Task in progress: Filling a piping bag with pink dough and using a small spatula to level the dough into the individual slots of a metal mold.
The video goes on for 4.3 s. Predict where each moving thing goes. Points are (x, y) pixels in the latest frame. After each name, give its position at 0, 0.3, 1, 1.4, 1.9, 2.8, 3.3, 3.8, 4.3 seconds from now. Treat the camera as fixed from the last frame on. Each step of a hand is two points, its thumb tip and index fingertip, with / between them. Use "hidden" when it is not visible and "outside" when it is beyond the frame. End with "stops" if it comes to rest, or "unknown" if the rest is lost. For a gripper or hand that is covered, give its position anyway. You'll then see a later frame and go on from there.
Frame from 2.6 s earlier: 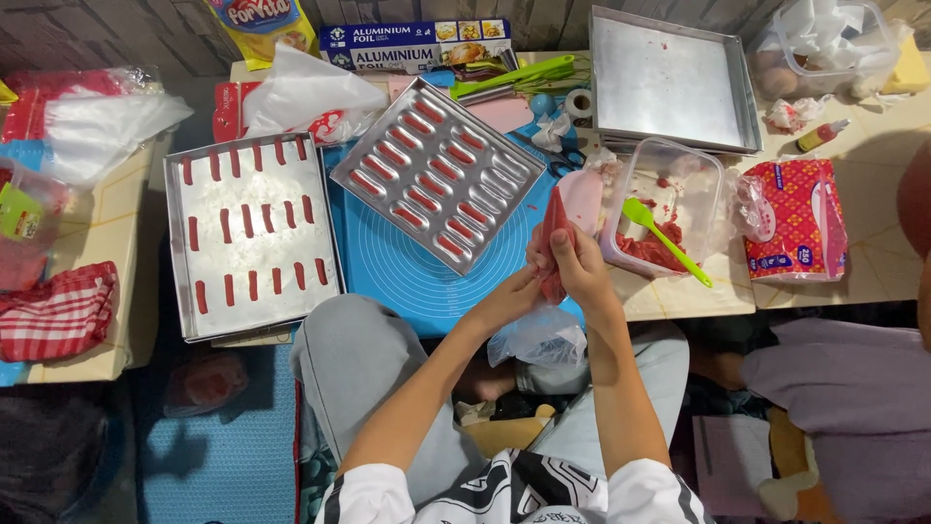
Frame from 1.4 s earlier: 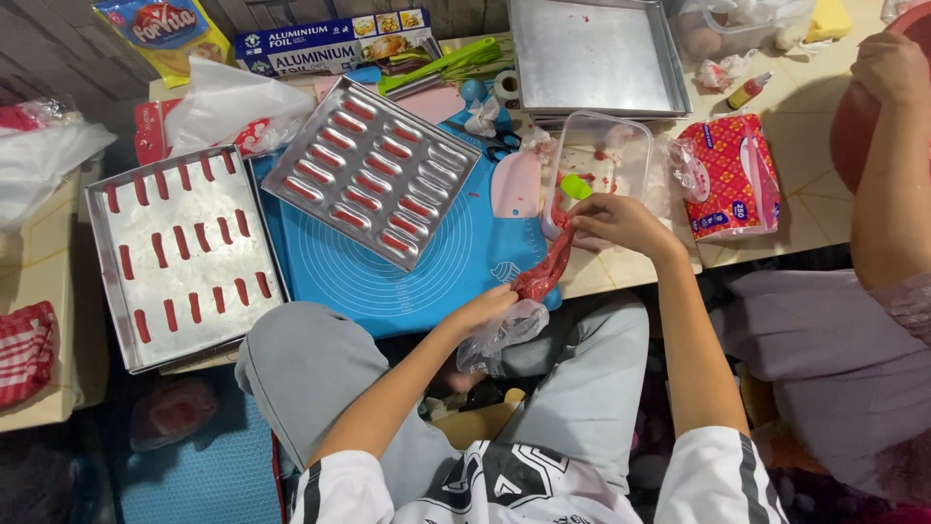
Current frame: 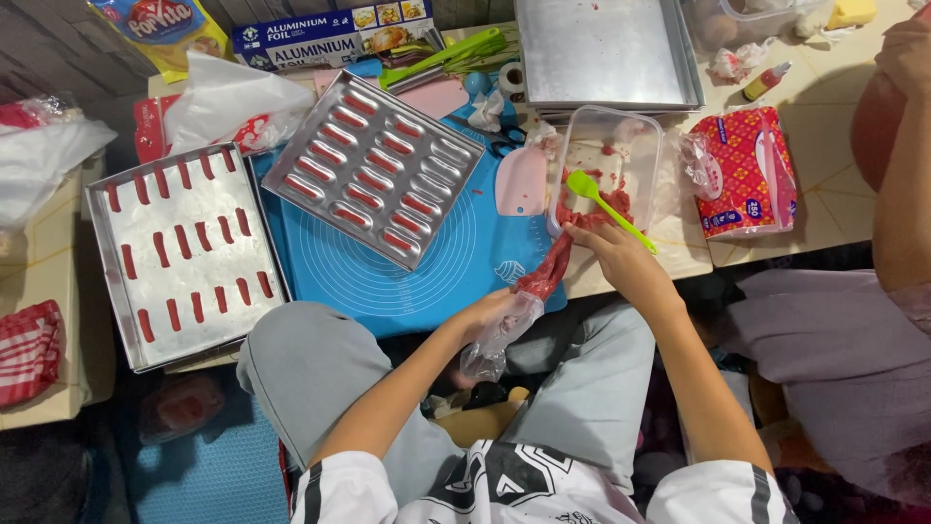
clear piping bag with pink dough: (535, 282) (535, 284) (531, 289) (524, 286) (504, 270) (491, 266) (477, 255) (465, 193) (461, 175)
slotted metal mold: (374, 169) (374, 169) (374, 169) (374, 169) (374, 169) (374, 169) (374, 169) (361, 164) (354, 159)
left hand: (528, 292)/(529, 295) (527, 291)/(527, 296) (522, 303)/(526, 295) (511, 296)/(519, 273) (501, 287)/(517, 287) (492, 279)/(501, 281) (495, 284)/(496, 255) (345, 205)/(341, 192) (335, 223)/(336, 226)
right hand: (595, 242)/(566, 232) (597, 241)/(571, 238) (604, 234)/(589, 231) (565, 251)/(573, 229) (475, 262)/(482, 251) (466, 237)/(471, 272) (471, 211)/(454, 233) (429, 189)/(456, 184) (418, 188)/(446, 171)

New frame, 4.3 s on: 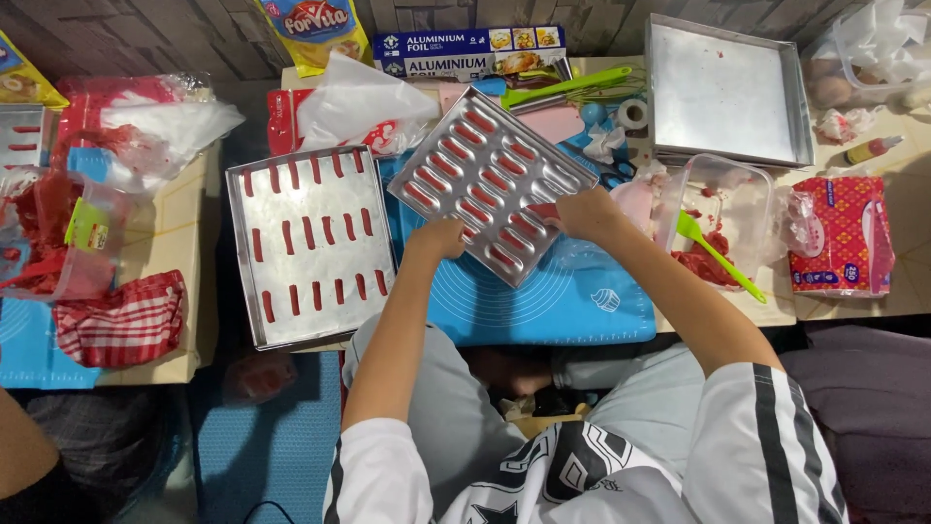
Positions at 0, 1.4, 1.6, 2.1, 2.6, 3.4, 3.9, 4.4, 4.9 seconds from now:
clear piping bag with pink dough: (589, 215) (586, 212) (586, 212) (588, 211) (591, 211) (592, 208) (601, 202) (598, 197) (594, 193)
right hand: (546, 222)/(572, 209) (552, 217)/(572, 212) (555, 217)/(573, 213) (559, 217)/(577, 214) (563, 217)/(583, 219) (572, 215)/(585, 219) (575, 215)/(591, 219) (562, 204)/(580, 203) (552, 198)/(576, 200)

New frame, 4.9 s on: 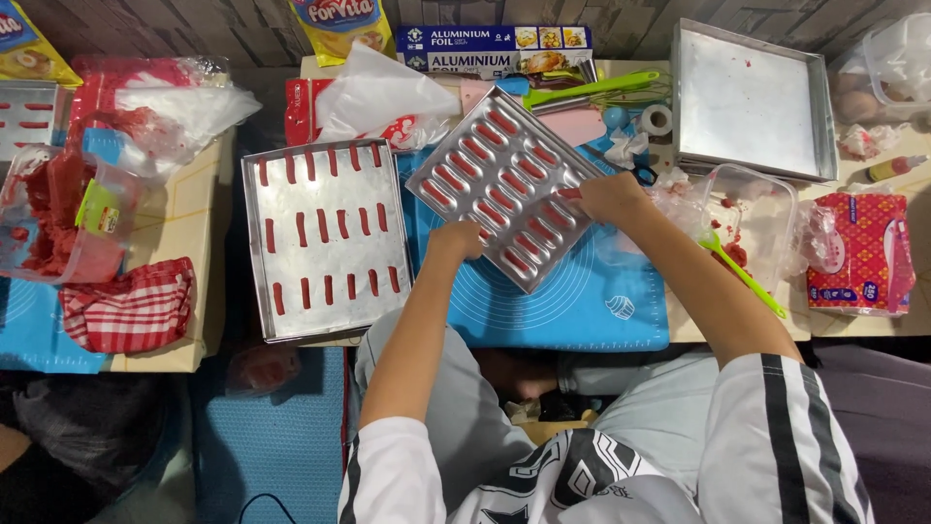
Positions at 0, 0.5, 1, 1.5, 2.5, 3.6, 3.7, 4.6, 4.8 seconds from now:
clear piping bag with pink dough: (614, 196) (613, 196) (615, 198) (619, 199) (627, 199) (646, 191) (647, 187) (634, 186) (631, 187)
right hand: (571, 200)/(595, 203) (575, 200)/(595, 203) (576, 202)/(600, 204) (582, 203)/(602, 211) (585, 207)/(607, 215) (608, 197)/(619, 205) (608, 195)/(618, 202) (588, 184)/(604, 191) (584, 187)/(602, 192)

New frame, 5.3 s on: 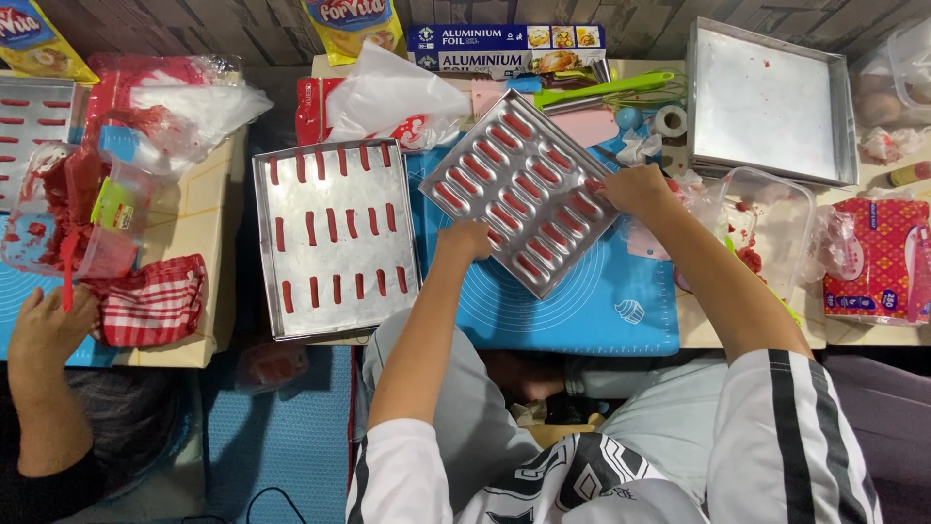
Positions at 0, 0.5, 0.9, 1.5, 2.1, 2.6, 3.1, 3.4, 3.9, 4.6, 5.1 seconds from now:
clear piping bag with pink dough: (652, 189) (654, 189) (657, 190) (667, 190) (747, 215) (775, 267) (793, 276) (758, 255) stops
black-handled scissors: (652, 184) (652, 184) (652, 184) (652, 184) (652, 184) (652, 184) (652, 184) (652, 184) (643, 169) (537, 339) (243, 350)
left hand: (481, 243)/(484, 233) (479, 243)/(484, 235) (480, 242)/(482, 234) (481, 244)/(483, 234) (483, 246)/(487, 244) (476, 250)/(476, 253) (490, 254)/(490, 248) (466, 401)/(468, 371) (477, 430)/(476, 403) (541, 361)/(557, 342) (243, 352)/(247, 336)
right hand: (600, 188)/(619, 194) (602, 190)/(618, 195) (607, 196)/(626, 203) (615, 197)/(632, 207) (708, 175)/(728, 186) (739, 244)/(750, 230) (715, 215)/(710, 208) (656, 191)/(656, 179) (656, 185)/(654, 162) (565, 393)/(584, 391) (558, 379)/(557, 374)

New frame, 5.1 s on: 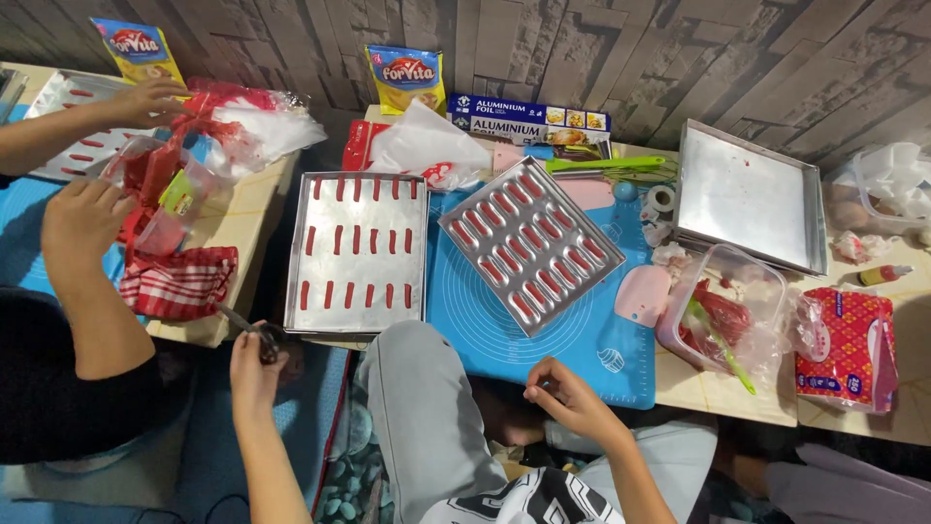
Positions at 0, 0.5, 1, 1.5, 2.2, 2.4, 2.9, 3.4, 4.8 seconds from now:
black-handled scissors: (255, 333) (226, 310) (246, 357) (203, 333) (209, 306) (216, 301) (217, 299) hidden (177, 286)
left hand: (254, 335)/(260, 322) (211, 309)/(208, 305) (236, 352)/(236, 347) (191, 335)/(191, 341) (219, 301)/(202, 302) (217, 287)/(201, 286) (213, 236)/(202, 230) (252, 274)/(245, 266) (464, 461)/(466, 426)
right hand: (531, 392)/(531, 388) (532, 396)/(531, 391) (519, 400)/(520, 398) (509, 399)/(508, 396) (515, 411)/(514, 409) (518, 429)/(518, 428) (532, 465)/(530, 464) (530, 463)/(530, 462) (664, 393)/(662, 385)

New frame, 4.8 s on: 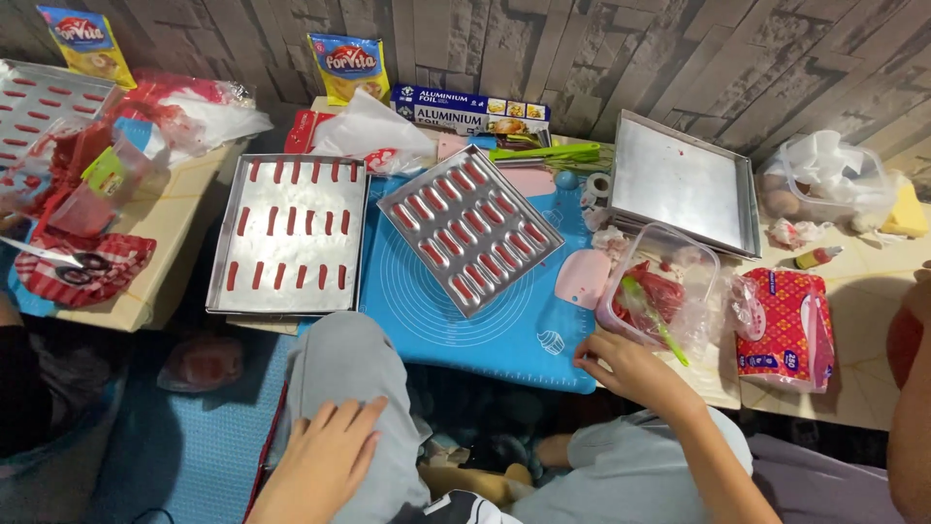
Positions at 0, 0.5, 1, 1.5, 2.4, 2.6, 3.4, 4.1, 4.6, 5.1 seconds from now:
slotted metal mold: (470, 230) (470, 230) (470, 230) (465, 236) (467, 271) (483, 268) (494, 271) (495, 268) (512, 281) (512, 307)
small green spatula: (653, 319) (653, 319) (653, 319) (653, 319) (653, 319) (653, 319) (653, 319) (676, 318) (566, 240) (511, 243)
left hand: (374, 439)/(381, 404) (375, 417)/(379, 386) (416, 280)/(430, 257) (412, 288)/(438, 274) (418, 304)/(427, 304) (419, 299)/(430, 297) (411, 297)/(430, 275) (427, 301)/(434, 275) (433, 314)/(444, 286) (450, 293)/(455, 248)
right hand: (583, 365)/(582, 358) (563, 360)/(564, 358) (543, 346)/(544, 340) (545, 337)/(545, 336) (615, 269)/(617, 263) (692, 300)/(692, 290) (690, 382)/(694, 396) (689, 318)/(696, 320) (592, 219)/(587, 225) (514, 240)/(514, 238)

